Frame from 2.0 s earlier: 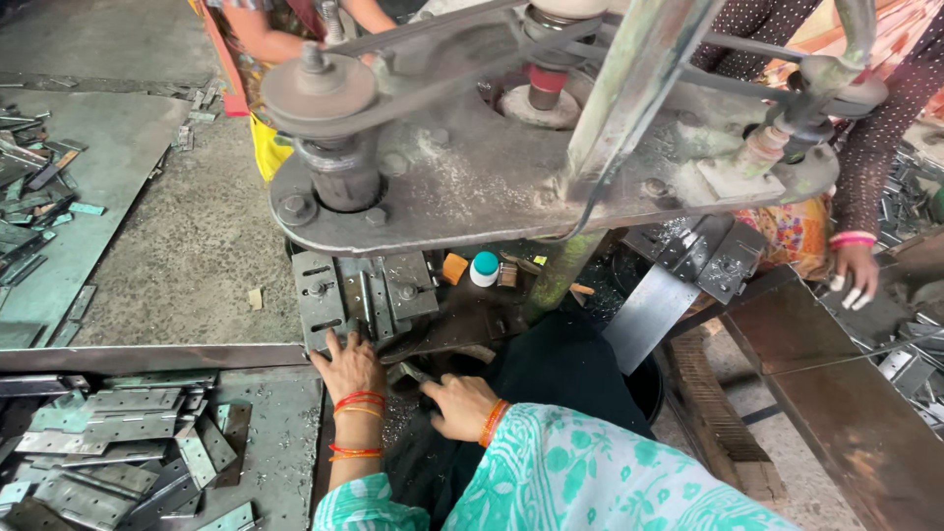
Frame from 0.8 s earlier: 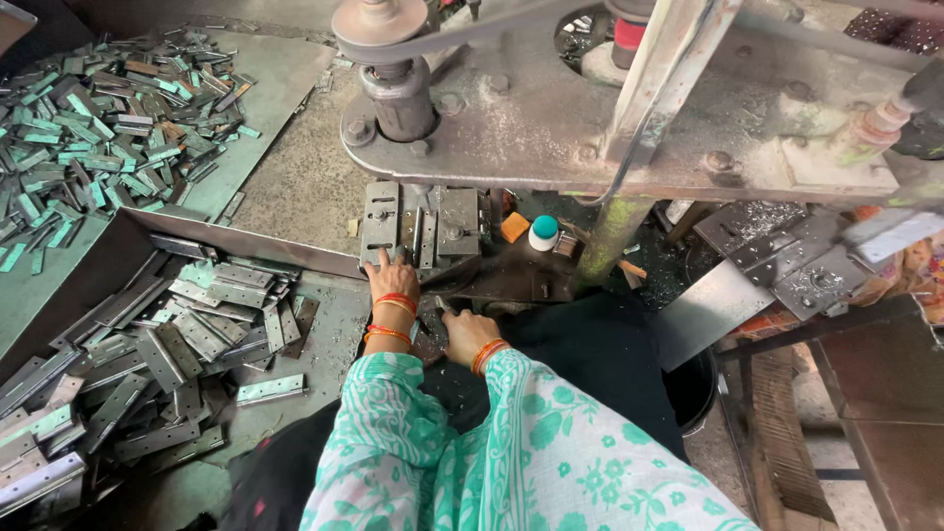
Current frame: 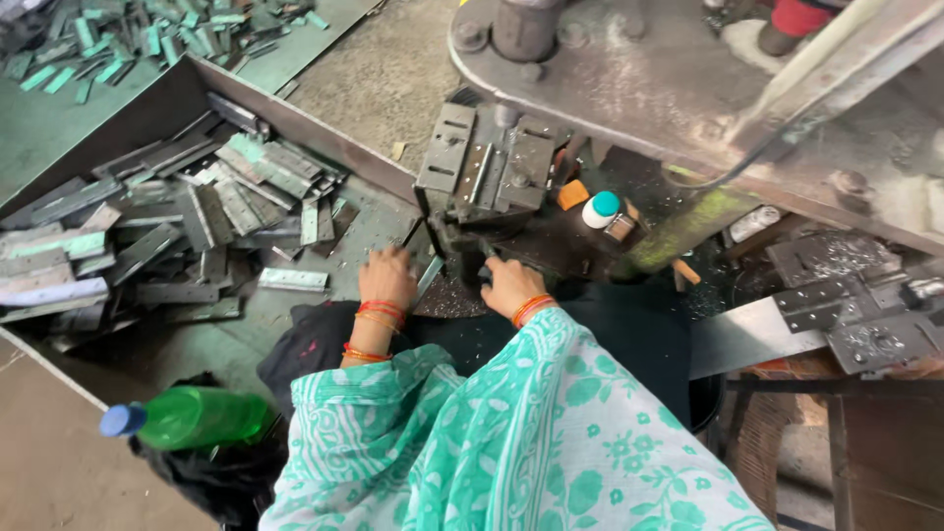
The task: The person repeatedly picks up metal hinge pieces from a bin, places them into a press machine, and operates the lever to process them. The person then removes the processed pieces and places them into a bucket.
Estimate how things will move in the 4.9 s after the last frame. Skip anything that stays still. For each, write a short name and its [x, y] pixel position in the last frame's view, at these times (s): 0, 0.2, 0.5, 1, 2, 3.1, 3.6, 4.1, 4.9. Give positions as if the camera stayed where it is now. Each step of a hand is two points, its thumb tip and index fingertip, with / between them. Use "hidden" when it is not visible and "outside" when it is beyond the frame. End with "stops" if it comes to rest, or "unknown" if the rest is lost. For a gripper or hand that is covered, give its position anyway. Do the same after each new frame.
black cloth: [597, 332] [597, 332] [597, 332] [602, 355] [558, 342] [586, 378] [569, 376] [608, 388] [608, 388]
left hand: [413, 271]/[408, 257] [405, 329]/[402, 322] [406, 320]/[408, 314] [405, 299]/[413, 283] [395, 290]/[399, 270] [410, 294]/[413, 270] [405, 277]/[401, 263] [460, 320]/[463, 281] [451, 292]/[449, 267]
right hand: [483, 289]/[488, 266] [485, 290]/[490, 268] [494, 297]/[499, 261] [680, 293]/[696, 261] [620, 328]/[626, 303] [609, 358]/[611, 349] [601, 402]/[601, 392] [665, 439]/[686, 422] outside

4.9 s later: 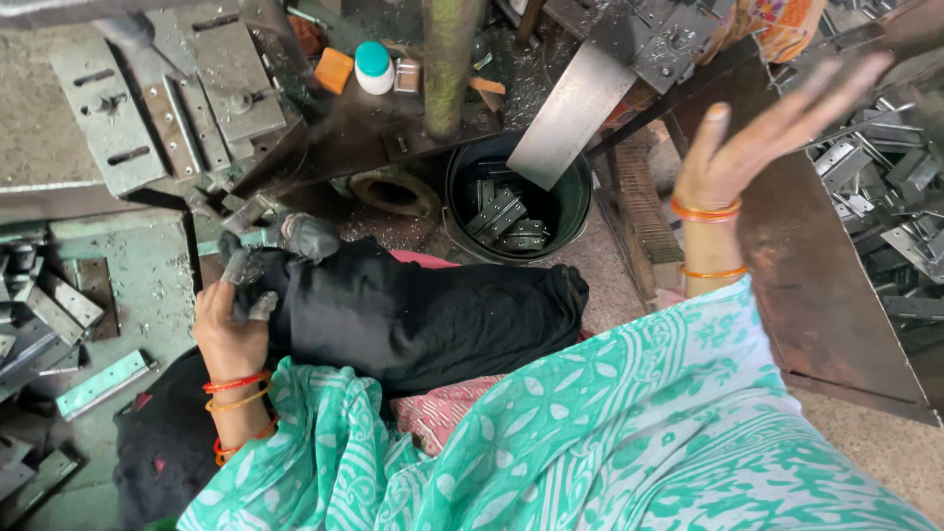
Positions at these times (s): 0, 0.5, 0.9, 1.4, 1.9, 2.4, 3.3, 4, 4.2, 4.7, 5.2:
thin bent metal rod: [823, 142] [823, 142] [821, 117] [618, 251] [504, 240] [504, 202] [532, 205] [543, 201] [492, 206] [566, 193] [516, 211]
left hand: [270, 298]/[242, 279] [222, 277]/[183, 260] [193, 309]/[160, 281] [209, 315]/[177, 289] [197, 312]/[180, 311] [212, 301]/[187, 290] [233, 311]/[209, 284] [244, 305]/[220, 293] stops
right hand: [723, 113]/[831, 68] [806, 132]/[832, 95] [934, 132]/[935, 132] [730, 295]/[710, 270] [547, 262]/[548, 249] [554, 242]/[554, 222] [590, 231]/[583, 216] [604, 253]/[594, 235] [557, 246]/[548, 231] [605, 237]/[601, 228] [560, 239]/[559, 231]

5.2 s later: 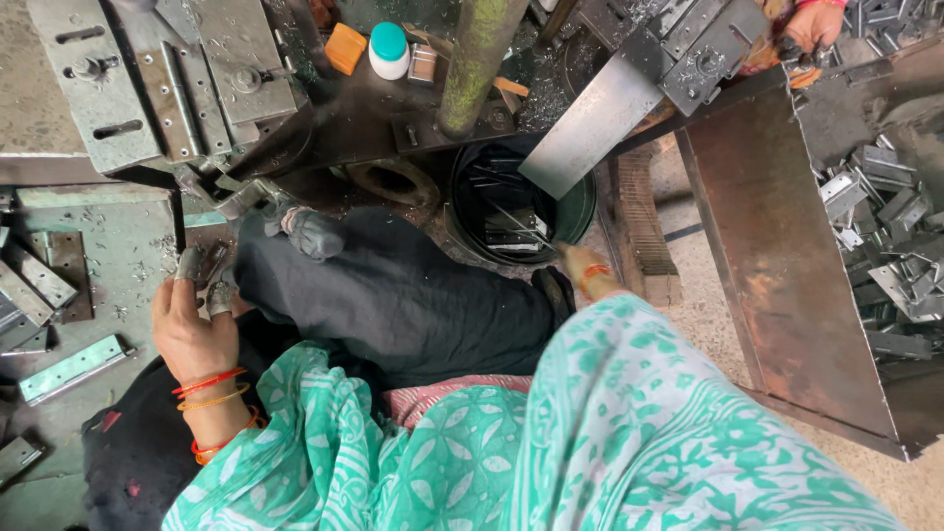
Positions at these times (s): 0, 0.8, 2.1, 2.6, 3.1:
thin bent metal rod: [519, 223] [522, 219] [742, 174] [850, 167] hidden
left hand: [218, 296]/[197, 275] [222, 289]/[200, 276] [192, 257]/[170, 234] [212, 277]/[194, 256] [221, 282]/[194, 270]
right hand: [546, 249]/[545, 242] [547, 256]/[548, 248] [733, 257]/[734, 253] [871, 172]/[874, 171] [723, 158]/[759, 133]

